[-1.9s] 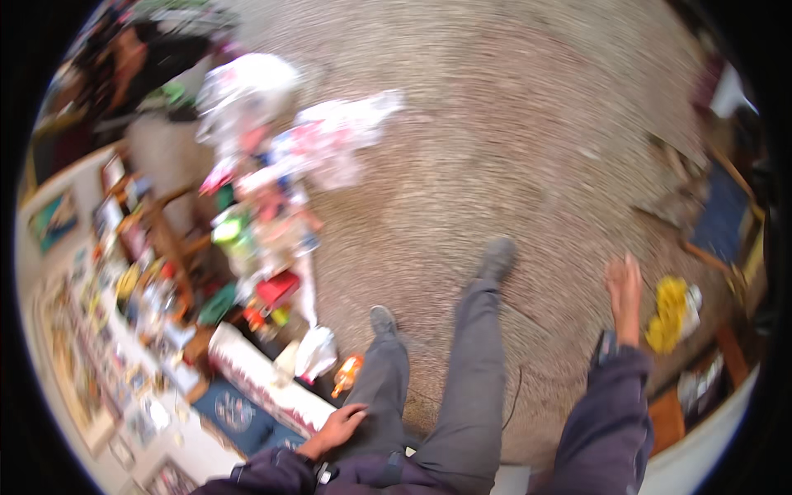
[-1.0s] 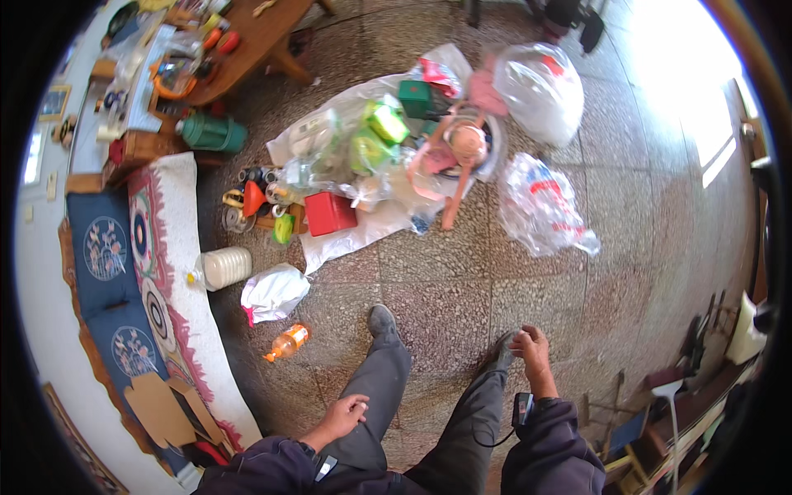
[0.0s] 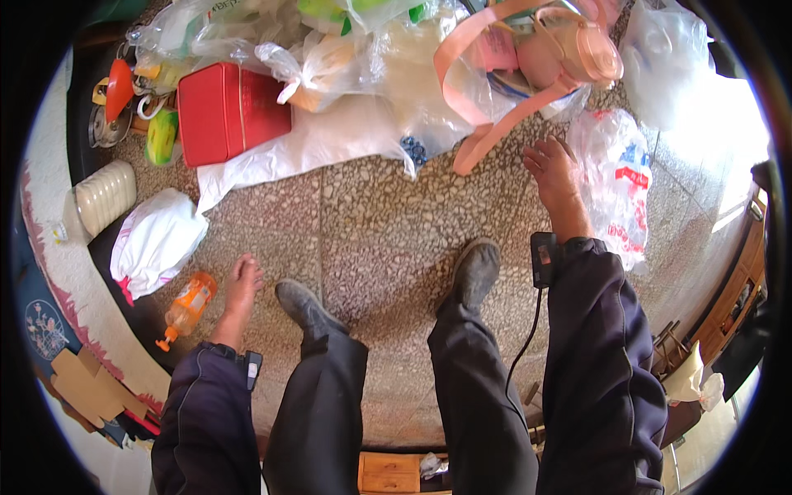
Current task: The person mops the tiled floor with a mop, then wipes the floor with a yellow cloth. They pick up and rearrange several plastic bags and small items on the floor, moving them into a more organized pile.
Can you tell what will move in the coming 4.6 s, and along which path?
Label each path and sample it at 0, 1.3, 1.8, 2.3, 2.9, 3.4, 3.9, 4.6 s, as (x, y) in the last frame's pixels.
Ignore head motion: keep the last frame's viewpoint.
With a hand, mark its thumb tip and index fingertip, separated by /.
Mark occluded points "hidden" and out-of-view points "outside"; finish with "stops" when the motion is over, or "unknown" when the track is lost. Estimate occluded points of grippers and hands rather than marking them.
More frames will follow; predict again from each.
left hand: (251, 261)/(252, 256) (226, 185)/(235, 188) (238, 184)/(247, 187) (233, 188)/(242, 196) stops
right hand: (550, 140)/(545, 136) (566, 108)/(555, 112) (559, 111)/(550, 118) (561, 124)/(554, 129) (536, 116)/(524, 115) (540, 112)/(535, 114) (541, 120)/(528, 123) (524, 121)/(513, 119)

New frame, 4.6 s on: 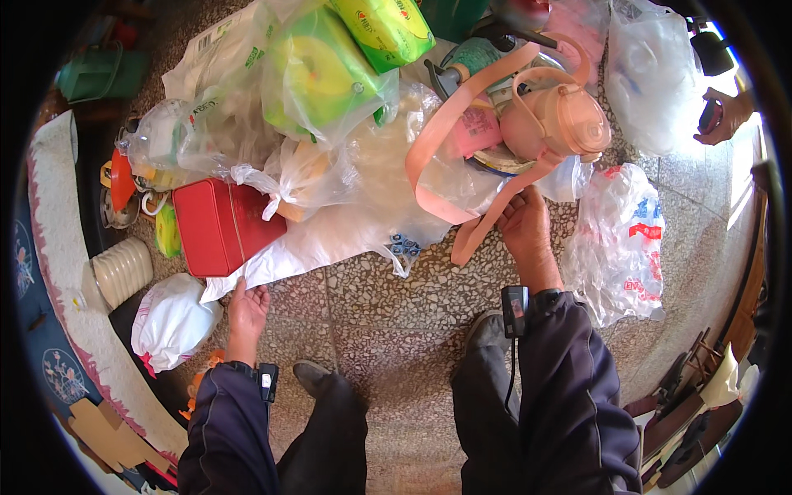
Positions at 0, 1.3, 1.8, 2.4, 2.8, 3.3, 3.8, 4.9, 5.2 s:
white plastic sheet loaded with items: (340, 148) (339, 202) (345, 213) (346, 222) (346, 230) (346, 233) (351, 233) (349, 205) (349, 205)
left hand: (240, 278)/(251, 277) (248, 309)/(259, 307) (266, 321)/(275, 320) (287, 330)/(297, 330) (288, 339)/(302, 340) (292, 339)/(307, 340) (298, 343)/(314, 348) (318, 472)/(325, 466) (290, 491)/(294, 481)
right hand: (520, 185)/(509, 184) (510, 260)/(505, 259) (515, 280)/(511, 279) (533, 283)/(530, 282) (538, 289)/(535, 285) (536, 297)/(529, 297) (546, 292)/(538, 293) (430, 451)/(427, 447) (442, 466)/(438, 460)

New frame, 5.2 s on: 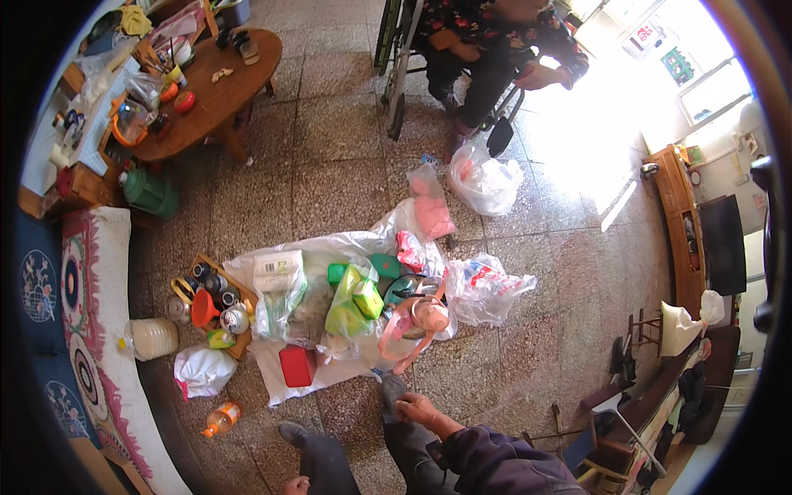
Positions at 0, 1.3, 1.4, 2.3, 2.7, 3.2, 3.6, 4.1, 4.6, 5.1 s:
left hand: (310, 480)/(312, 476) outside/(271, 492) (268, 494)/(270, 491) (261, 488)/(261, 483) (258, 486)/(258, 481) (256, 485)/(256, 480) (257, 485)/(257, 479) (266, 487)/(267, 483) (267, 476)/(269, 473) (279, 418)/(269, 409)
right hand: (396, 402)/(395, 405) (253, 342)/(258, 339) (252, 339)/(257, 336) (250, 337)/(253, 334) (246, 335)/(248, 333) (232, 326)/(234, 326) (244, 343)/(246, 335) (259, 349)/(253, 338) (249, 343)/(246, 337) (246, 318)/(254, 312)

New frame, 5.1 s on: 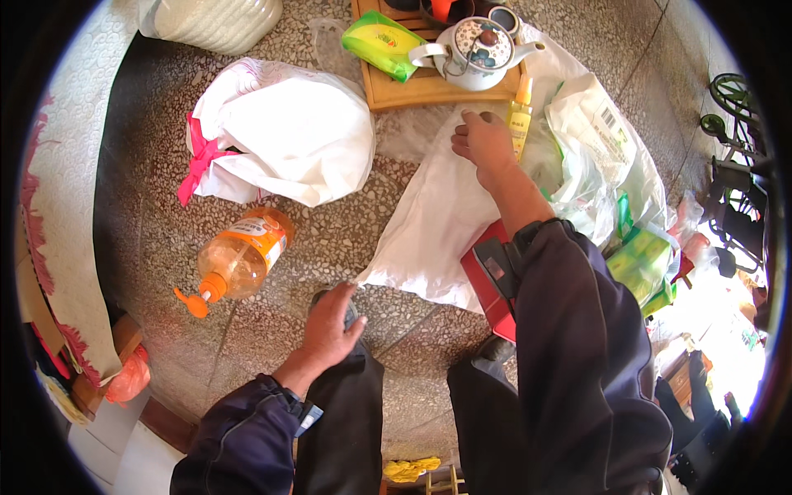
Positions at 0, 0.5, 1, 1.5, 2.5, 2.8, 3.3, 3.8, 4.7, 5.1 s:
white plastic sheet loaded with items: (557, 204) (552, 195) (560, 195) (566, 196) (569, 152) (577, 157) (560, 204) (557, 209) stops
wooden tea tray with teaware: (439, 43) (436, 29) (418, 6) outside outside outside outside outside outside hidden
left hand: (362, 319)/(354, 290) (367, 276)/(360, 271) (403, 306)/(395, 303) (442, 328)/(442, 321) (442, 328)/(435, 324) (444, 336)/(438, 333) (414, 346)/(407, 342) (372, 348)/(366, 344) unknown
right hand: (466, 113)/(471, 115) (475, 91)/(462, 91) (442, 70)/(439, 69) (423, 86)/(430, 76) (482, 55)/(485, 62) (458, 38)/(465, 47) (469, 123)/(473, 114) (456, 231)/(458, 215) outside unknown

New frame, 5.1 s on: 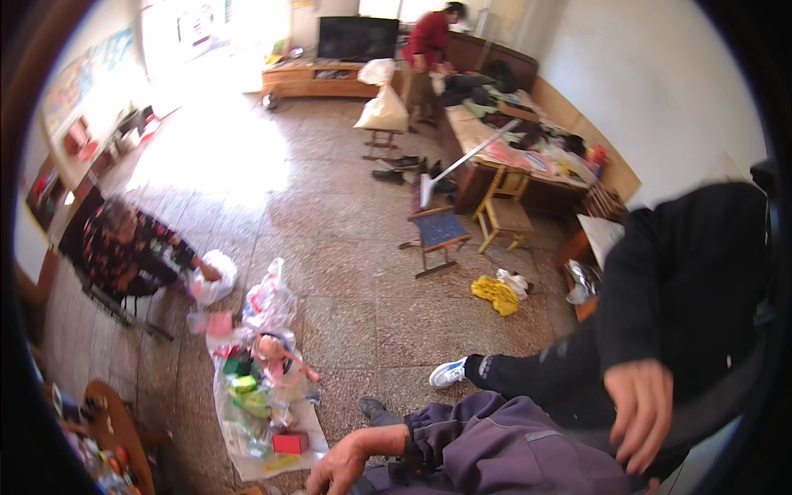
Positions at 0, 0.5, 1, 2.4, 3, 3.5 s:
left hand: (326, 489)/(333, 481) (398, 464)/(404, 452) (440, 480)/(446, 473) outside/(450, 490) (421, 493)/(429, 489) outside/(432, 483)
right hand: outside (453, 491)/(426, 488) (494, 486)/(462, 478) (474, 479)/(445, 465) (482, 490)/(450, 478) (476, 486)/(449, 475)

